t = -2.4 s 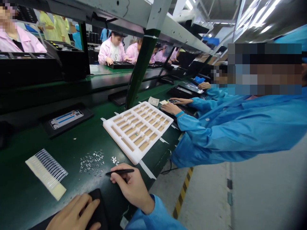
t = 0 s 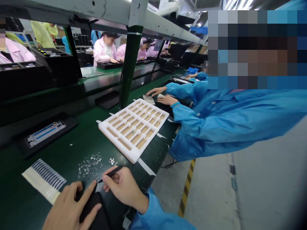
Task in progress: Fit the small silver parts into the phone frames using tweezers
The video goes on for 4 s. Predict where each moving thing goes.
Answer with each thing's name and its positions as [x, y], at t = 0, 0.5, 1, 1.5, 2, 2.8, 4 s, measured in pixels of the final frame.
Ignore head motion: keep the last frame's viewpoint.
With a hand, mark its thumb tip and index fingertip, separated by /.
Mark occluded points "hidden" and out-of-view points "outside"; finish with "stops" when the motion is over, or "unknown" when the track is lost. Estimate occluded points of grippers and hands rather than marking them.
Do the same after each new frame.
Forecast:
black tweezers: [110, 174] [123, 168] [130, 167] [133, 167] [117, 170] [106, 174] [106, 183]
right hand: [99, 177]/[101, 178] [113, 169]/[113, 169] [121, 167]/[119, 165] [125, 166]/[122, 164] [115, 172]/[109, 158] [103, 175]/[97, 164] [104, 182]/[97, 176]

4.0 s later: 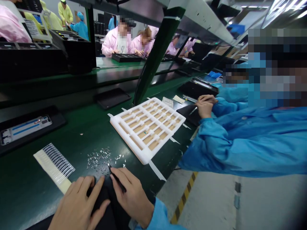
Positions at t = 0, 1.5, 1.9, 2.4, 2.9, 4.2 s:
black tweezers: [117, 178] [129, 166] [129, 165] [129, 164] [129, 160] [130, 159]
left hand: [105, 196]/[104, 177] [112, 181]/[110, 163] [112, 181]/[110, 161] [112, 181]/[110, 161] [111, 179]/[112, 162] [112, 180]/[109, 161]
right hand: [114, 177]/[107, 170] [121, 165]/[119, 162] [122, 166]/[119, 163] [122, 165]/[119, 162] [123, 156]/[120, 161] [123, 159]/[120, 157]

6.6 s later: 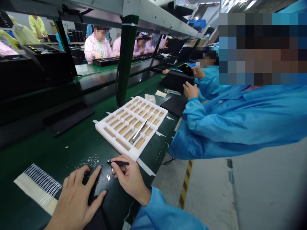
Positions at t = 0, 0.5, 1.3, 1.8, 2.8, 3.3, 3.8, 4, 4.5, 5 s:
black tweezers: [118, 163] [119, 169] [118, 172] [117, 168] [124, 178] [122, 177] [124, 179] [124, 179] [123, 179] [117, 170]
left hand: [101, 187]/[100, 168] [100, 188]/[99, 168] [100, 191]/[98, 170] [100, 189]/[104, 176] [101, 189]/[103, 175] [101, 189]/[103, 175] [101, 189]/[103, 175] [101, 189]/[102, 175] [101, 190]/[103, 176] [100, 191]/[104, 180]
right hand: [111, 163]/[109, 162] [115, 169]/[110, 167] [114, 172]/[109, 171] [108, 170]/[109, 171] [118, 179]/[113, 178] [117, 179]/[111, 177] [118, 181]/[113, 179] [118, 181]/[113, 179] [119, 180]/[113, 178] [107, 172]/[109, 173]

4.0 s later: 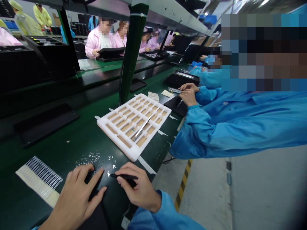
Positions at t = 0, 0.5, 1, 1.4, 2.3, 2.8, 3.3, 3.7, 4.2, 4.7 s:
black tweezers: [124, 176] [124, 176] [117, 167] [124, 174] [117, 170] [126, 173] [123, 177] [122, 177] [122, 177] [116, 174]
left hand: [101, 184]/[103, 170] [101, 185]/[103, 171] [100, 186]/[104, 175] [101, 186]/[105, 175] [99, 192]/[103, 179] [101, 191]/[104, 178] [100, 191]/[104, 178] [100, 191]/[103, 178] [100, 191]/[102, 178] [99, 192]/[102, 182]
right hand: [119, 177]/[113, 175] [119, 177]/[114, 175] [107, 168]/[110, 169] [117, 175]/[114, 173] [108, 170]/[110, 172] [118, 173]/[116, 174] [116, 178]/[112, 177] [118, 179]/[112, 176] [117, 179]/[111, 177] [108, 176]/[109, 176]

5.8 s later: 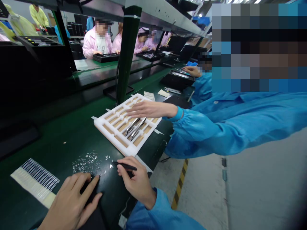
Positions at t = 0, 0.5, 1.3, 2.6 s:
black tweezers: [125, 165] [123, 167] [120, 165] [122, 175]
left hand: [98, 192]/[100, 178] [97, 191]/[100, 177] [97, 187]/[100, 170] [99, 187]/[101, 168]
right hand: [120, 165]/[116, 162] [119, 166]/[114, 163] [113, 165]/[111, 165] [118, 173]/[112, 170]

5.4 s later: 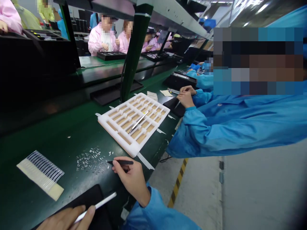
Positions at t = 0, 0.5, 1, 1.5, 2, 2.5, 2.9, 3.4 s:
black tweezers: [120, 162] [120, 160] [122, 184] [104, 197] [105, 196] [107, 199] [108, 205] [107, 212]
phone frame with blue strips: hidden hidden hidden outside outside [88, 228] [87, 228] outside
right hand: [113, 161]/[113, 160] [112, 158]/[111, 159] [111, 185]/[108, 184] [95, 204]/[92, 204] [96, 201]/[94, 201] [100, 202]/[94, 203] [99, 209]/[91, 205] [98, 214]/[89, 212]

